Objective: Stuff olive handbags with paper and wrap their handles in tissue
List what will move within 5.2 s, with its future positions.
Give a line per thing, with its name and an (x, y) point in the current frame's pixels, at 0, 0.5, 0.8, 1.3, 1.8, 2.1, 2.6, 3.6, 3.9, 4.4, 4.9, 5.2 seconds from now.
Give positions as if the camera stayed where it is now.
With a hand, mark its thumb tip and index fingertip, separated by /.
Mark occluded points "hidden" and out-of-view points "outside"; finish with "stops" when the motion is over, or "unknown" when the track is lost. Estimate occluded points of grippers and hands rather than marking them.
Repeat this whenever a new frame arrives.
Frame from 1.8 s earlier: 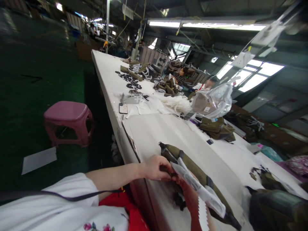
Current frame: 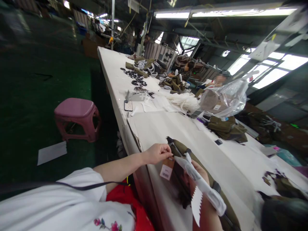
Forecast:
olive handbag: (201, 182) (195, 175) (201, 178) (202, 180) (201, 180) (202, 181) (202, 180) (202, 180) (203, 180) (205, 180) (201, 179) (201, 181)
brown barcode hang tag: (167, 169) (167, 169) (174, 178) (172, 182) (169, 180) (169, 181) (170, 183) (174, 177) (175, 178) (175, 180) (173, 175) (175, 175)
left hand: (174, 155)/(171, 156) (175, 154)/(172, 156) (184, 160)/(179, 165) (186, 160)/(179, 168) (186, 164)/(177, 170) (186, 166)/(177, 172) (187, 168)/(177, 173) (188, 165)/(180, 167) (188, 167)/(180, 168) (172, 161)/(183, 146) (178, 158)/(180, 144) (179, 159)/(181, 145)

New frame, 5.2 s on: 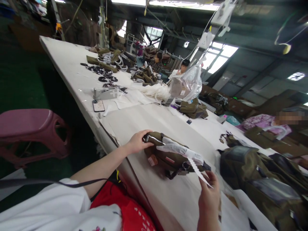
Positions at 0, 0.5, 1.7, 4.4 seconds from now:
olive handbag: (173, 157) (174, 180) (174, 160) (170, 157)
brown barcode hang tag: (153, 160) (154, 168) (158, 157) hidden
leopard-print bag charm: (178, 171) (200, 192) (185, 182) (176, 178)
left hand: (154, 145)/(154, 132) (160, 137)/(156, 136) (159, 137)/(159, 131) (162, 151)/(161, 143)
right hand: (200, 173)/(206, 170) (212, 177)/(204, 177) (178, 192)/(180, 179) outside

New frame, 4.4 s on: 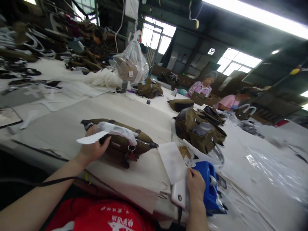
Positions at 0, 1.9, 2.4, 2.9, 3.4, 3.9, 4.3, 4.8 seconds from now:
olive handbag: (120, 141) (113, 144) (114, 144) (116, 144) (119, 132) (122, 132) stops
brown barcode hang tag: hidden hidden hidden (87, 156) (95, 145) hidden hidden hidden
leopard-print bag charm: (130, 157) hidden hidden (121, 158) (132, 143) (127, 147) stops
left hand: (110, 138)/(105, 131) (117, 166)/(124, 159) unknown
right hand: (189, 171)/(188, 170) (142, 165)/(140, 162) (128, 175)/(128, 165) (132, 150)/(134, 150) (141, 137)/(142, 138) (143, 141)/(142, 140) (138, 145)/(139, 146) (137, 144)/(138, 144)

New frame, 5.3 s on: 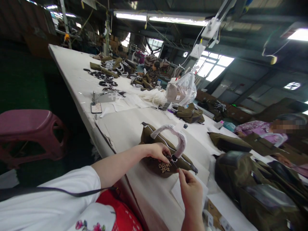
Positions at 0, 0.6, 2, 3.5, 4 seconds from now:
left hand: (170, 165)/(172, 160) (169, 165)/(171, 160) (172, 162)/(169, 162) (171, 164)/(169, 164) (170, 164)/(169, 166)
right hand: (179, 170)/(177, 172) (173, 164)/(173, 164) (171, 165)/(169, 170) (172, 166)/(171, 170) (172, 168)/(171, 168)

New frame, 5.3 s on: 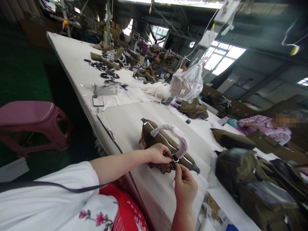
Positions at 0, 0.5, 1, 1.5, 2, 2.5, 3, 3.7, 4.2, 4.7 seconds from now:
leopard-print bag charm: (166, 167) (167, 167) (167, 166) (167, 165) (168, 166) (170, 170) (170, 172) (168, 163) (165, 162) (163, 163)
left hand: (171, 161)/(171, 159) (171, 162)/(171, 159) (173, 158)/(173, 158) (176, 160)/(173, 158) (176, 160)/(174, 162) (179, 161)/(175, 158) (180, 163)/(170, 162) (169, 161)/(163, 159) (173, 150)/(171, 159) (174, 159)/(172, 160)
right hand: (177, 166)/(176, 166) (176, 165)/(175, 166) (175, 162)/(172, 163) (170, 164)/(171, 168) (173, 166)/(174, 171) (174, 167)/(176, 175) (174, 169)/(178, 178) (175, 167)/(181, 162) (175, 164)/(173, 167) (172, 162)/(170, 166)

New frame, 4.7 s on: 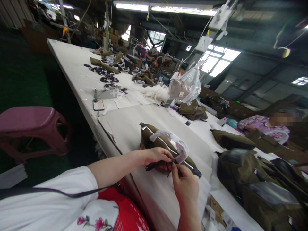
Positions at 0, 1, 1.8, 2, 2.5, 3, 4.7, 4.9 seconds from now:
olive handbag: (167, 149) (167, 148) (167, 149) (167, 150) (166, 150) (165, 152) (164, 156) (164, 157)
leopard-print bag charm: (165, 166) (167, 170) (172, 171) (173, 172) (172, 172) (174, 170) (173, 176) (171, 176)
left hand: (175, 161)/(174, 162) (169, 159)/(170, 161) (178, 162)/(182, 164) (178, 163)/(181, 164) (178, 162)/(181, 164) (178, 158)/(178, 158) (179, 168)/(179, 169) (183, 171)/(180, 172)
right hand: (174, 165)/(172, 168) (180, 159)/(178, 160) (181, 160)/(181, 161) (182, 160)/(180, 162) (179, 160)/(179, 160) (184, 163)/(182, 162) (185, 173)/(189, 168) (186, 173)/(189, 169)

